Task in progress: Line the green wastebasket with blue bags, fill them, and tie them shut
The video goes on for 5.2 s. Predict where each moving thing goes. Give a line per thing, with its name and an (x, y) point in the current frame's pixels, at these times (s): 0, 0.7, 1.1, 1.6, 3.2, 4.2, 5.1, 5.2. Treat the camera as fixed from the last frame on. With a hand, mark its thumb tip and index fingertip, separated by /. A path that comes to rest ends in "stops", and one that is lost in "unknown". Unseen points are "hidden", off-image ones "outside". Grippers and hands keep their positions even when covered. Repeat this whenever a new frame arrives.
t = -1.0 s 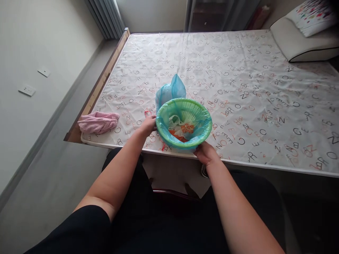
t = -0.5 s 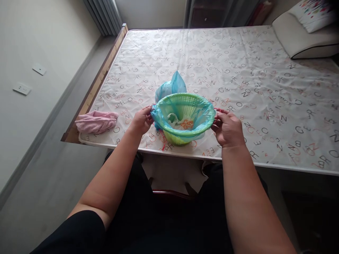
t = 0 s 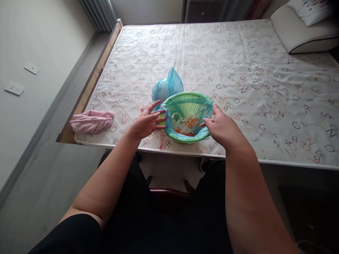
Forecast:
blue drawstring trash bag: (186, 118) (181, 111) (185, 117) (185, 115) (187, 106) (187, 122) stops
left hand: (161, 114)/(162, 102) (156, 106)/(159, 104) (159, 114)/(158, 112) (160, 120)/(160, 117) (132, 80)/(126, 66) (183, 98)/(181, 87) (182, 119)/(188, 121) (184, 118)/(190, 118)
right hand: (203, 121)/(210, 105) (226, 100)/(227, 93) (229, 102)/(229, 107) (210, 99)/(213, 92) (238, 88)/(247, 81) (190, 94)/(186, 89) (205, 91)/(206, 81) (208, 89)/(206, 83)

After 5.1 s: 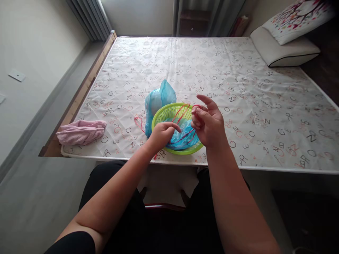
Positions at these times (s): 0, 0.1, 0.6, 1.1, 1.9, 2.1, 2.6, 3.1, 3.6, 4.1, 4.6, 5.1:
blue drawstring trash bag: (183, 136) (183, 136) (179, 139) (182, 137) (177, 135) (175, 136) (176, 139) (177, 138) (179, 138) (180, 136) (180, 131) (178, 132)
left hand: (175, 132)/(181, 133) (177, 131)/(183, 131) (189, 138)/(184, 143) (185, 126)/(182, 130) (175, 117)/(170, 119) (179, 119)/(172, 121) (183, 128)/(179, 128) (181, 127)/(180, 132) (181, 127)/(179, 133) (183, 132)/(179, 137) (165, 114)/(164, 121) (161, 107)/(160, 119)
right hand: (196, 107)/(197, 97) (198, 106)/(197, 99) (180, 122)/(173, 108) (188, 121)/(185, 118) (171, 128)/(171, 130) (173, 126)/(175, 129) (177, 130)/(173, 123) (172, 128)/(176, 133) unknown

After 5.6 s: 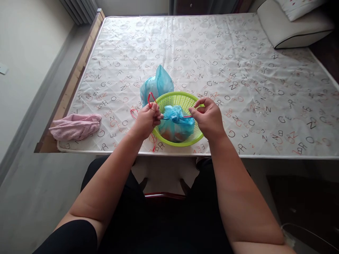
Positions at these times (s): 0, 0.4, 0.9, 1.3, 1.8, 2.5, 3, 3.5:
blue drawstring trash bag: (176, 125) (175, 123) (160, 109) (104, 87) (123, 96) (120, 96) stops
pink cloth: (75, 127) (75, 127) (75, 127) (75, 127) (75, 127) (75, 127) (70, 128) (38, 108)
left hand: (162, 99)/(155, 111) (160, 103)/(157, 105) (140, 97)/(140, 100) (108, 99)/(111, 96) (119, 105)/(119, 104) (105, 113)/(109, 114) (95, 135)/(84, 130) (57, 112)/(67, 104)
right hand: (188, 109)/(195, 109) (189, 101)/(194, 102) (199, 96)/(197, 92) (196, 106)/(193, 104) (203, 106)/(200, 103) (197, 108)/(198, 105) (198, 108)/(198, 106) (195, 108)/(197, 102)

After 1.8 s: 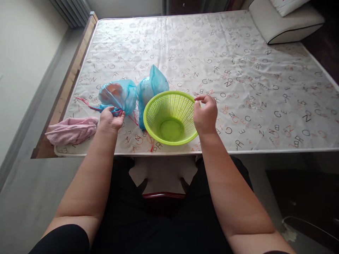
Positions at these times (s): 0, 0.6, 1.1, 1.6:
pink cloth: (71, 131) (71, 131) (63, 131) (16, 113)
left hand: (114, 107)/(114, 106) (100, 115)/(105, 116) (92, 138)/(80, 134) (51, 116)/(61, 108)
right hand: (198, 104)/(195, 101) (192, 106)/(193, 102) stops

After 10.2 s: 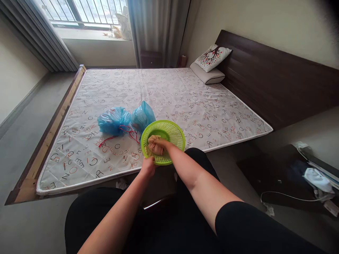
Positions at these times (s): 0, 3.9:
green plastic wastebasket: (163, 142) (178, 122)
pink cloth: (155, 145) (122, 147)
left hand: (158, 158)/(155, 150) (148, 144)/(145, 140)
right hand: (151, 142)/(152, 143) (189, 127)/(189, 124)

